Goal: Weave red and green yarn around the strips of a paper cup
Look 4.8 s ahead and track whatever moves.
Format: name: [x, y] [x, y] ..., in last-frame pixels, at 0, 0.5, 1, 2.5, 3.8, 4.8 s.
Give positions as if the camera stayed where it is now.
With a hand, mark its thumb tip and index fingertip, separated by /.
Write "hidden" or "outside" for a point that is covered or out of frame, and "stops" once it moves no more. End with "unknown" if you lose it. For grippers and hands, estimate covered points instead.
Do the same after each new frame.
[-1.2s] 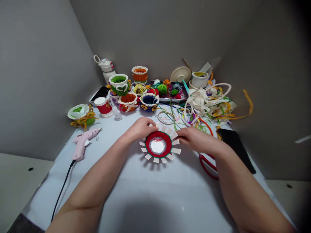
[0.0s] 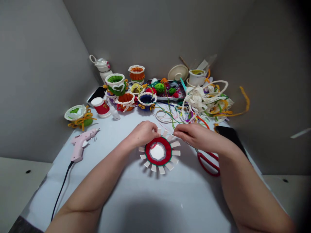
slit paper cup woven with red and green yarn: [158, 151] [158, 147] [162, 151] [156, 143] [155, 146] [162, 143]
left hand: [159, 135]/[156, 138] [158, 129]/[154, 134] [158, 137]/[160, 133] [156, 127]/[151, 132] [156, 131]/[153, 134] [157, 130]/[156, 128]
right hand: [174, 134]/[178, 139] [174, 132]/[182, 140] [172, 137]/[183, 144] [170, 141]/[181, 148] [176, 134]/[176, 139] [174, 131]/[183, 138]

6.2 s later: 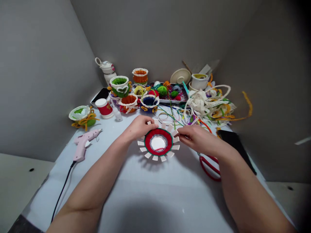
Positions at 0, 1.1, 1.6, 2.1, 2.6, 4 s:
slit paper cup woven with red and green yarn: [158, 142] [158, 151] [158, 147] [162, 149] [162, 156] [162, 147]
green yarn strand: [177, 131] [174, 133] [175, 133] [177, 135] [173, 137] [176, 133]
left hand: [159, 125]/[154, 129] [161, 135]/[159, 138] [159, 132]/[156, 135] [159, 132]/[156, 137] [165, 141]/[164, 143] [158, 131]/[155, 135]
right hand: [178, 137]/[179, 142] [174, 137]/[180, 143] [174, 136]/[182, 142] [179, 143]/[187, 147] [174, 144]/[182, 151] [177, 141]/[185, 144]

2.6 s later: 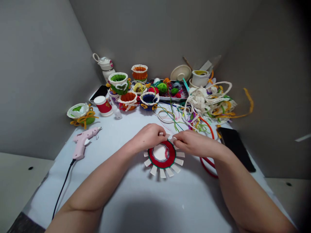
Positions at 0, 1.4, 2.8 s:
slit paper cup woven with red and green yarn: [162, 154] [162, 145] [157, 143]
left hand: [166, 138]/[164, 141] [158, 129]/[155, 132] [159, 127]/[154, 131]
right hand: [174, 142]/[182, 148] [178, 138]/[185, 142] [171, 135]/[183, 143]

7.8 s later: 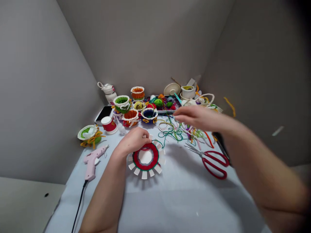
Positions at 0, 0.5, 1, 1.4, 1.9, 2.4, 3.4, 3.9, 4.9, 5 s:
slit paper cup woven with red and green yarn: [146, 157] [149, 154] [153, 153] [154, 153] [157, 161] [156, 156] [159, 158] [158, 157] [158, 148] [159, 148]
green yarn strand: [171, 133] [159, 137] [165, 137] [164, 135] [163, 136] [165, 139] [166, 139] [169, 138] [170, 135] [170, 135]
left hand: [150, 141]/[145, 144] [151, 138]/[148, 142] [155, 137]/[149, 142] [154, 138]/[148, 142] [156, 144]/[152, 147] [154, 141]/[150, 145] [160, 146]/[159, 143] [157, 143]/[156, 145] [152, 135]/[150, 139] [152, 136]/[151, 140]
right hand: [179, 112]/[178, 115] [158, 137]/[161, 143] [164, 140]/[166, 145] [165, 136]/[167, 139] [165, 135]/[166, 137] [166, 140]/[167, 142] [165, 146]/[174, 151] [170, 139]/[173, 143] [167, 140]/[177, 145] [168, 140]/[178, 144]

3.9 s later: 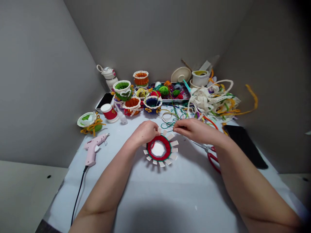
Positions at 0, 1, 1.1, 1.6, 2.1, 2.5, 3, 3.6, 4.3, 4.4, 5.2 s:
slit paper cup woven with red and green yarn: [159, 148] [159, 140] [160, 140] [162, 151] [161, 149] [159, 147] [159, 138] [163, 145] [161, 145] [161, 145] [160, 138]
left hand: [158, 134]/[158, 136] [153, 126]/[151, 130] [154, 127]/[152, 130] [162, 136]/[160, 139] [160, 135]/[158, 136] [159, 134]/[156, 136] [156, 124]/[151, 128] [161, 135]/[161, 130] [161, 131]/[160, 133] [161, 132]/[160, 134] [159, 124]/[153, 129]
right hand: [174, 130]/[177, 135] [170, 132]/[181, 138] [171, 131]/[182, 137] [168, 137]/[178, 142] [173, 134]/[174, 138] [177, 134]/[178, 139] [175, 128]/[178, 136] [174, 134]/[181, 138] [174, 130]/[177, 136] [174, 130]/[176, 134] [177, 130]/[179, 137]

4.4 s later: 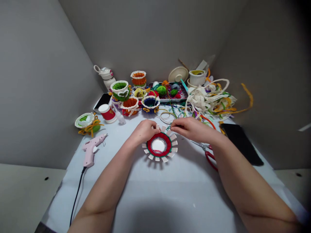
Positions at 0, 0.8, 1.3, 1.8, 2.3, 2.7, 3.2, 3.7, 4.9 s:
slit paper cup woven with red and green yarn: [159, 144] [157, 137] [161, 140] [159, 146] [157, 145] [156, 140] [158, 146] [159, 147] [157, 138]
left hand: [159, 131]/[158, 133] [156, 124]/[151, 129] [157, 129]/[156, 128] [161, 132]/[158, 134] [157, 130]/[155, 133] [155, 125]/[152, 130] [156, 133]/[157, 130] [160, 133]/[159, 135] [155, 124]/[152, 127]
right hand: [172, 129]/[173, 133] [174, 129]/[176, 136] [172, 130]/[180, 135] [170, 129]/[177, 135] [171, 132]/[171, 136] [168, 130]/[178, 137] [171, 135]/[176, 141] [165, 134]/[173, 140] [175, 132]/[174, 136]

